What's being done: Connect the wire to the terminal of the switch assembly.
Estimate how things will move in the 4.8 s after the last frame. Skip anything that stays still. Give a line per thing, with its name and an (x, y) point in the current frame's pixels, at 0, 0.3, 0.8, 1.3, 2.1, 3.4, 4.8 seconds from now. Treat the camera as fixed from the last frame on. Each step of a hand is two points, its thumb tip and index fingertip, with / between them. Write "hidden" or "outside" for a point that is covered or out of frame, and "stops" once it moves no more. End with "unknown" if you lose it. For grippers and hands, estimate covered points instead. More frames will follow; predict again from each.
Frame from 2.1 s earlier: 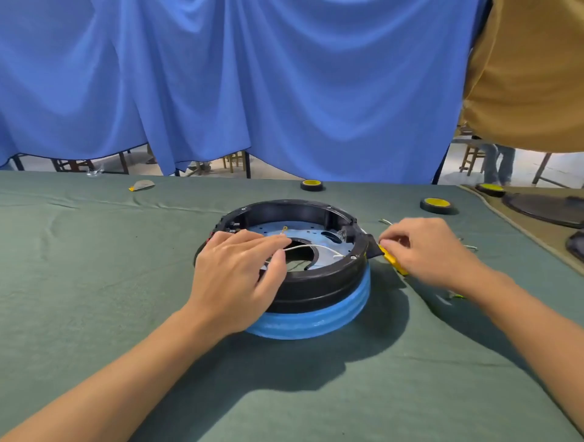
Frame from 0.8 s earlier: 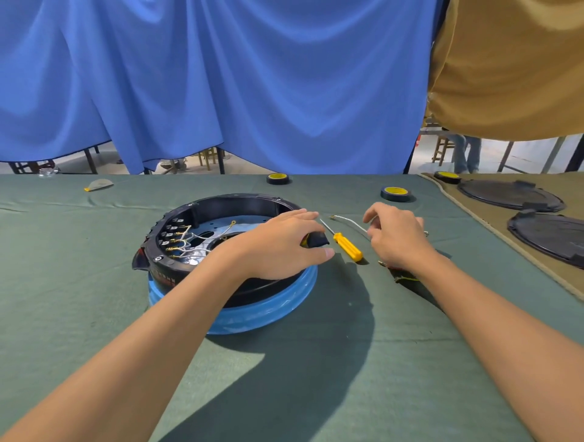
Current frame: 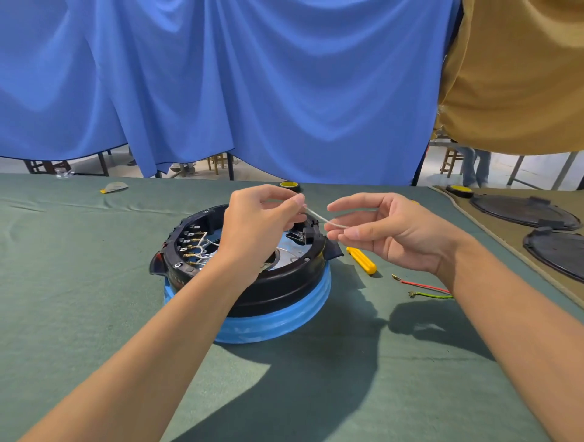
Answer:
long white wire: (322, 219) (317, 214) (290, 198) (263, 195) (229, 209) (207, 227) (198, 228)
left hand: (298, 196)/(302, 198) (292, 197)/(286, 191) (292, 183)/(270, 177) (230, 170)/(236, 178) (175, 201)/(186, 204) (178, 232)/(189, 213) (177, 231)/(196, 210)
right hand: (348, 239)/(328, 212) (334, 225)/(322, 208) (296, 207)/(292, 198) (282, 204)/(273, 203) (224, 204)/(219, 210) (206, 221)/(205, 227) (199, 221)/(199, 228)

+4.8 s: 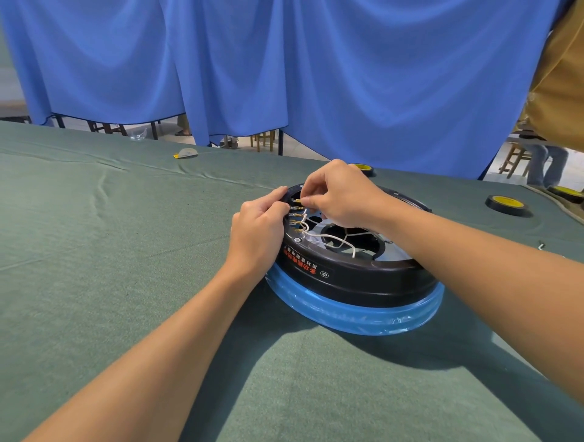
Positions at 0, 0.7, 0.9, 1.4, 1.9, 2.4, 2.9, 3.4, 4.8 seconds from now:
long white wire: (304, 202) (325, 207) stops
bent white wire: (519, 248) (519, 248) (519, 248) (519, 248) (493, 228) (465, 206) (436, 183) (439, 188) (326, 202)
left hand: (283, 203)/(300, 183) (280, 202)/(288, 183) (306, 197)/(317, 181) (419, 213)/(421, 208) (469, 248)/(446, 245) (479, 247)/(459, 243) (425, 171)/(420, 167) (424, 164)/(441, 175) (273, 186)/(288, 186)
right hand: (298, 196)/(297, 202) (317, 187)/(312, 192) (381, 192)/(375, 202) (440, 214)/(409, 203) (510, 237)/(490, 231) (513, 247)/(497, 232) (480, 185)/(475, 166) (482, 170)/(459, 178) (327, 196)/(326, 199)

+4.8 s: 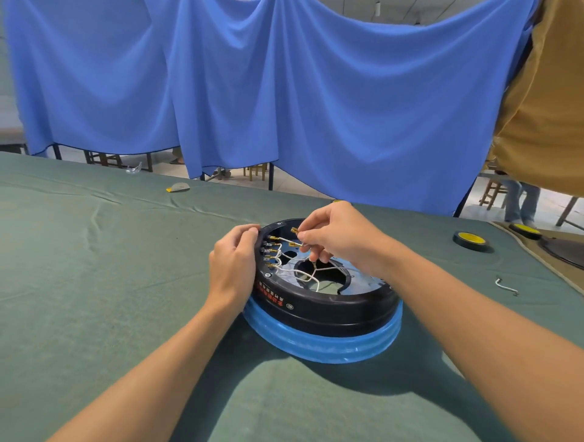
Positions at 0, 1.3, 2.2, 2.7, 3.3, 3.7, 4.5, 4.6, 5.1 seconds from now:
bent white wire: (302, 240) (279, 253) stops
left hand: (253, 226)/(267, 226) (252, 233)/(257, 266) (252, 232)/(257, 263) (252, 233)/(256, 265) (252, 232)/(258, 265) (251, 232)/(255, 263) stops
right hand: (301, 235)/(299, 239) (282, 245)/(279, 249) (280, 243)/(276, 250) (275, 242)/(268, 247) (267, 250)/(269, 252) (268, 251)/(270, 250) stops

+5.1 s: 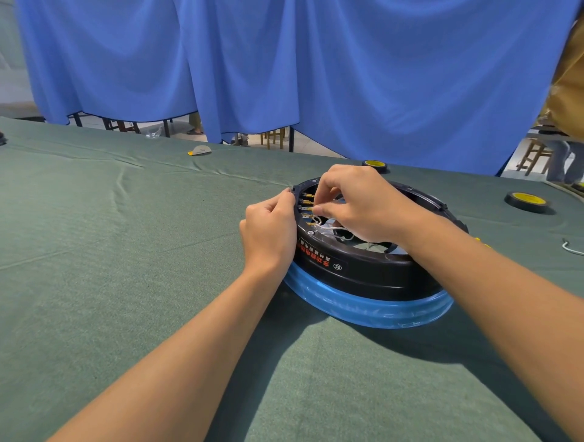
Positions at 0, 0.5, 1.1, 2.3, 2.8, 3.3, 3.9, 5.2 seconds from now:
bent white wire: (317, 211) (316, 211) (315, 212) (333, 202) stops
short white wire: (571, 249) (571, 249) (571, 249) (571, 249) (571, 249) hidden hidden (473, 182)
left hand: (286, 189)/(289, 226) (286, 190)/(291, 230) (291, 193)/(296, 201) (290, 195)/(315, 206) (306, 183)/(309, 164) (497, 250)/(482, 231) (517, 253)/(502, 231) (477, 201)/(475, 203)
right hand: (308, 207)/(313, 207) (308, 205)/(312, 205) (309, 206)/(311, 206) (402, 199)/(392, 205) (431, 188)/(413, 191) (545, 233)/(525, 228) (571, 254)/(562, 243) (532, 162)/(517, 158)

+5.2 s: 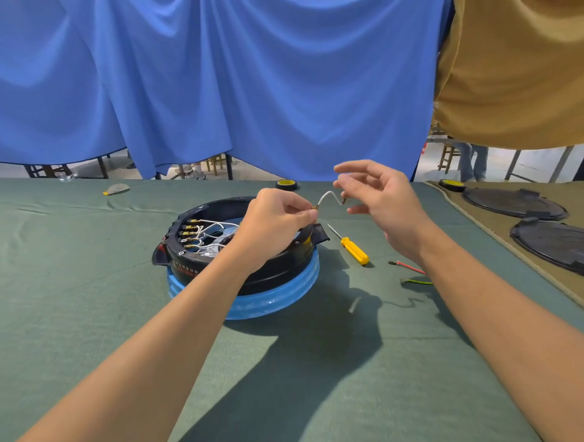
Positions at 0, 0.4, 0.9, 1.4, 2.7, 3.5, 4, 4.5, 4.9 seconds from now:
short white wire: (328, 194) (306, 183) (250, 198) (203, 218) (181, 230) (192, 240) (189, 241) (194, 238) (201, 240)
left hand: (316, 210)/(316, 212) (299, 183)/(302, 186) (182, 182)/(191, 185) (163, 215)/(186, 218) (164, 218)/(189, 233) (171, 225)/(186, 215) (168, 227)/(176, 212) (168, 227)/(189, 214) (167, 225)/(175, 214)
right hand: (341, 177)/(334, 175) (310, 179)/(307, 189) (249, 196)/(250, 204) (201, 215)/(201, 220) (177, 227)/(180, 233) (186, 236)/(186, 240) (184, 235)/(184, 240) (187, 226)/(186, 232) (281, 211)/(270, 216)

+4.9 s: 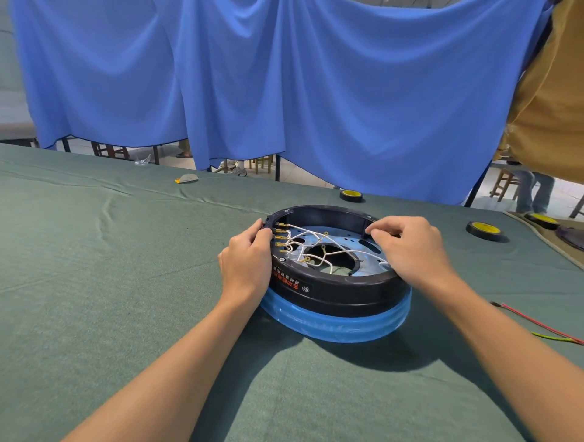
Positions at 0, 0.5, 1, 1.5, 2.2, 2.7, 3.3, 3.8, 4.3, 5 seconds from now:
red wire: (543, 325) (543, 325) (543, 325) (543, 325) (422, 282) (387, 254) (309, 239) (311, 255) stops
left hand: (265, 226)/(263, 215) (263, 225)/(254, 208) (411, 256)/(399, 266) (409, 279)/(404, 266) (448, 257)/(445, 254) (428, 230)/(426, 228) (387, 188)/(389, 194) (367, 231)/(369, 237) (374, 246)/(376, 249) (375, 241)/(374, 248)
right hand: (378, 228)/(364, 231) (404, 242)/(388, 224) (459, 257)/(447, 256) (502, 299)/(490, 286) (461, 276)/(460, 251) (438, 279)/(438, 271) (407, 228)/(407, 226) (396, 235)/(393, 229) stops

